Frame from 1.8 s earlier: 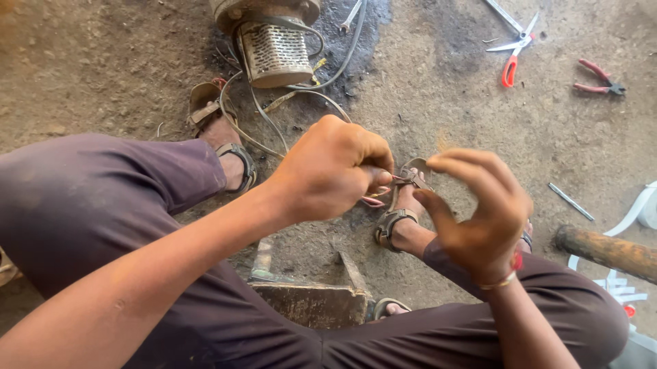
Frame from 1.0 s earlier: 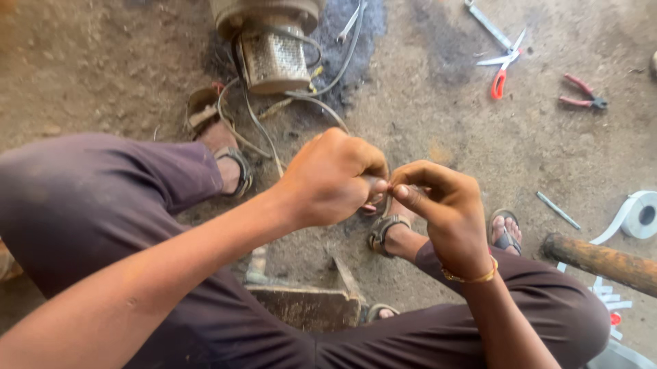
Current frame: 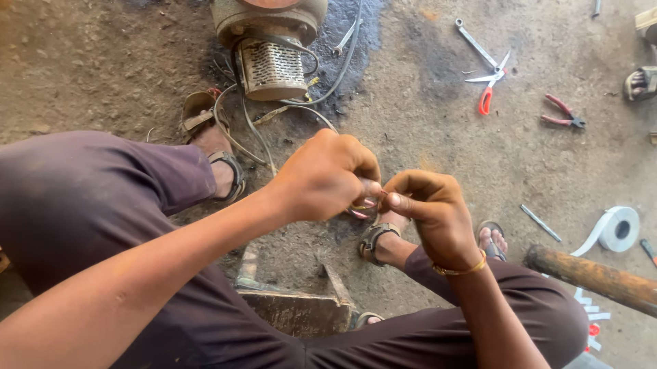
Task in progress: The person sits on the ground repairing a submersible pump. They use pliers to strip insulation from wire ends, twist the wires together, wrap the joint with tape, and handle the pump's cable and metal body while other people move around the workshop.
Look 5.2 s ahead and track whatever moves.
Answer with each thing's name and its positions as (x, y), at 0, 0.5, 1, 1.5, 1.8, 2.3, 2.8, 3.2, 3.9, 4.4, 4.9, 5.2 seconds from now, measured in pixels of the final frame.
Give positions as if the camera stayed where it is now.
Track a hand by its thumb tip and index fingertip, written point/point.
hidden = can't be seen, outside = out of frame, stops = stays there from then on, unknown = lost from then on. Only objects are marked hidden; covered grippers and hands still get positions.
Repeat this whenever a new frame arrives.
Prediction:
flat grey three-core cable: (318, 115) (322, 115) (338, 121) (350, 126) (345, 126) (336, 125) (336, 122) (332, 123) (331, 126) (357, 129) (349, 128) (331, 120)
left hand: (376, 186)/(375, 185) (378, 183)/(374, 192) (370, 212)/(366, 192) (373, 202)/(370, 194) (380, 199)/(375, 193) (383, 206)/(372, 192) (380, 196)/(384, 183) (386, 191)/(389, 196) (378, 205)/(380, 205) (381, 199)/(379, 192) (379, 204)/(382, 199) (374, 186)/(368, 178)
right hand: (384, 201)/(383, 196) (399, 185)/(397, 182) (394, 193)/(388, 197) (409, 207)/(419, 204) (403, 221)/(405, 212) (390, 211)/(390, 205) (399, 204)/(413, 198) (401, 209)/(406, 199) (387, 227)/(393, 214) (402, 206)/(415, 200) (389, 215)/(387, 208) (392, 201)/(406, 183)

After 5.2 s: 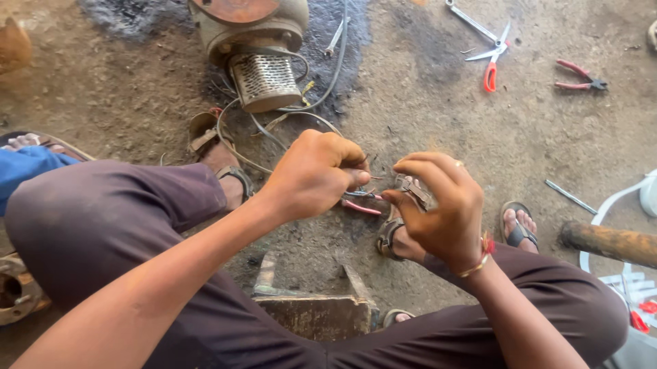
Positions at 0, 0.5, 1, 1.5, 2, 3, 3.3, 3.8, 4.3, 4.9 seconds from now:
flat grey three-core cable: (316, 118) (316, 126) (313, 127) (310, 133) (309, 133) (311, 130) (312, 129) (309, 121) (394, 185) (349, 171)
left hand: (367, 177)/(361, 170) (363, 202)/(359, 187) (362, 194)/(364, 188) (370, 204)/(374, 198) (367, 200)/(374, 193) (367, 206)/(365, 196) (364, 206)/(366, 196) (389, 183)/(395, 167) (363, 219)/(347, 195) (302, 156)/(291, 163)
right hand: (387, 190)/(399, 170) (384, 188)/(377, 190) (392, 194)/(400, 181) (393, 206)/(391, 199) (383, 206)/(379, 205) (379, 214)/(381, 204) (386, 212)/(389, 206) (340, 210)/(340, 205) (473, 174)/(448, 177) (550, 117)/(533, 127)

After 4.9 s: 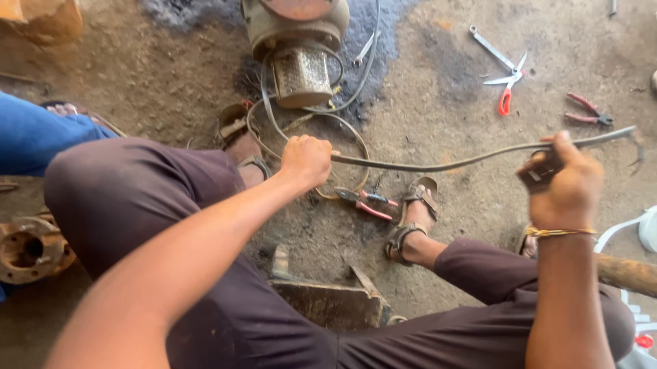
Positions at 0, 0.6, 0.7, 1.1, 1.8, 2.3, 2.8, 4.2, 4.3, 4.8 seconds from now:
flat grey three-core cable: (380, 165) (425, 58) (445, 111) (422, 129) (418, 160) (380, 131) (431, 204) (421, 218) (438, 203) (511, 180)
brown-stained black insulating tape strip: hidden hidden hidden hidden hidden hidden hidden (515, 74) (507, 128) (488, 194)
left hand: (337, 147)/(325, 153) (371, 66)/(359, 77) (451, 94)/(437, 105) (469, 155)/(499, 133) (308, 171)/(304, 163) (392, 189)/(381, 190) (475, 148)/(500, 142) (463, 66)/(462, 74) (461, 119)/(458, 118) (433, 183)/(443, 170)
right hand: (571, 131)/(554, 138) (638, 165)/(619, 162) (650, 176)/(628, 168) (585, 174)/(567, 168) (593, 179)/(577, 174) (457, 199)/(468, 174) (389, 228)/(377, 230) (424, 193)/(432, 206) (407, 202)/(421, 217) (521, 214)/(527, 182)

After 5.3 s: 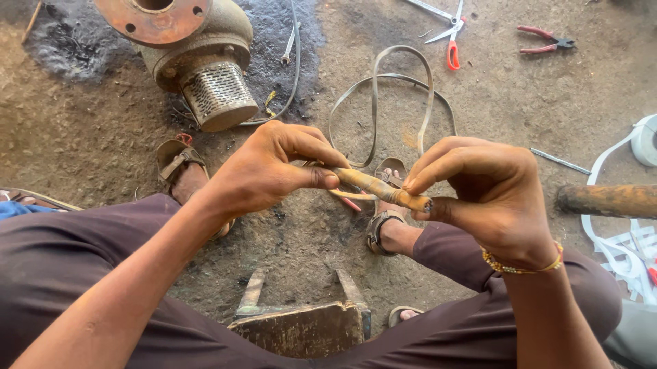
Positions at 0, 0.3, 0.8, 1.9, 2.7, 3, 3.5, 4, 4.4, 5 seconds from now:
flat grey three-core cable: (423, 133) (431, 129) (410, 109) (403, 113) (400, 182) (404, 195) (398, 247) (375, 220) (380, 214) (384, 210)
brown-stained black insulating tape strip: (388, 191) (392, 184) (388, 144) (395, 156) (399, 149) (403, 152) (421, 197) (394, 176) (389, 172) (409, 168)
left hand: (336, 186)/(349, 167) (340, 182)/(350, 167) (340, 169)/(345, 159) (366, 173)/(373, 163) (361, 160)/(372, 162) (360, 163)/(372, 177) (373, 213)/(370, 235) (371, 190)/(376, 180) (369, 171)/(375, 172) (383, 166)/(387, 186)
right hand: (416, 216)/(414, 189) (415, 203)/(418, 180) (411, 169)/(411, 147) (413, 157)/(405, 154) (412, 146)/(407, 141) (411, 141)/(407, 138) (430, 175)/(416, 172) (410, 175)/(403, 172) (405, 172)/(396, 171) (427, 151)/(420, 152)

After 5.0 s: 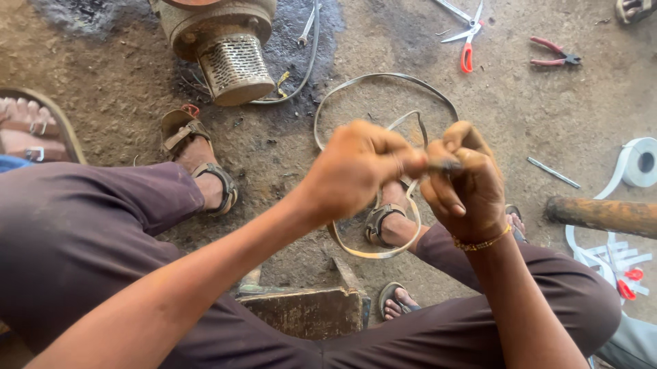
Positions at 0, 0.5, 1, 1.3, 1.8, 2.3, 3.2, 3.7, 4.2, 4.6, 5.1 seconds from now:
flat grey three-core cable: (413, 200) (414, 244) (431, 195) (422, 202) (432, 195) (431, 215) (372, 69) (416, 69) (461, 77) (460, 204) (415, 239)
brown-stained black insulating tape strip: (439, 162) (423, 176) (442, 207) (441, 190) (399, 124) (412, 136) (418, 121) (438, 122) (447, 164) (477, 254) (408, 166)
left hand: (420, 157)/(419, 177) (402, 162)/(404, 169) (422, 234)/(425, 231) (384, 180)/(389, 187) (379, 104)/(383, 111) (399, 135)/(395, 125) (407, 138)/(395, 135) (428, 130)/(423, 127) (434, 159)/(430, 172) (436, 276)/(434, 276) (401, 128)/(383, 147)
right hand: (460, 148)/(453, 148) (436, 205)/(429, 200) (469, 130)/(480, 119) (494, 194)/(493, 182) (435, 157)/(426, 150) (402, 161)/(402, 118) (428, 127)/(421, 114) (447, 132)/(432, 122) (450, 165)/(437, 161) (495, 221)/(490, 212) (419, 223)/(416, 209)

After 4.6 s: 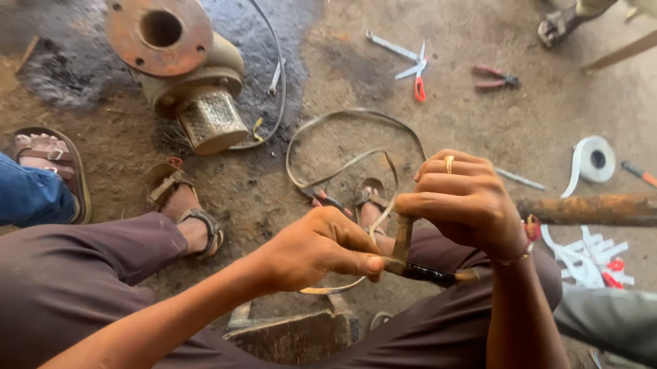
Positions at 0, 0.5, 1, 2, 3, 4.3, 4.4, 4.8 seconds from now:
flat grey three-core cable: (390, 205) (366, 242) (372, 236) (375, 220) (339, 164) (360, 221) (350, 217) (376, 214)
brown-stained black insulating tape strip: (402, 241) (353, 182) (397, 198) (387, 185) (353, 235) (350, 193) (349, 197) (383, 197)
left hand: (378, 265)/(381, 268) (341, 152)/(331, 170) (367, 216)/(371, 228) (342, 202)/(345, 211) (351, 249)/(336, 251) (341, 173)/(339, 189) (336, 161)/(332, 182) (355, 241)/(365, 242)
right hand: (412, 213)/(405, 206) (369, 229)/(365, 217) (443, 188)/(443, 191) (425, 170)/(433, 169) (362, 237)/(364, 229) (371, 236)/(375, 234) (358, 237)/(362, 239) (401, 162)/(407, 157)

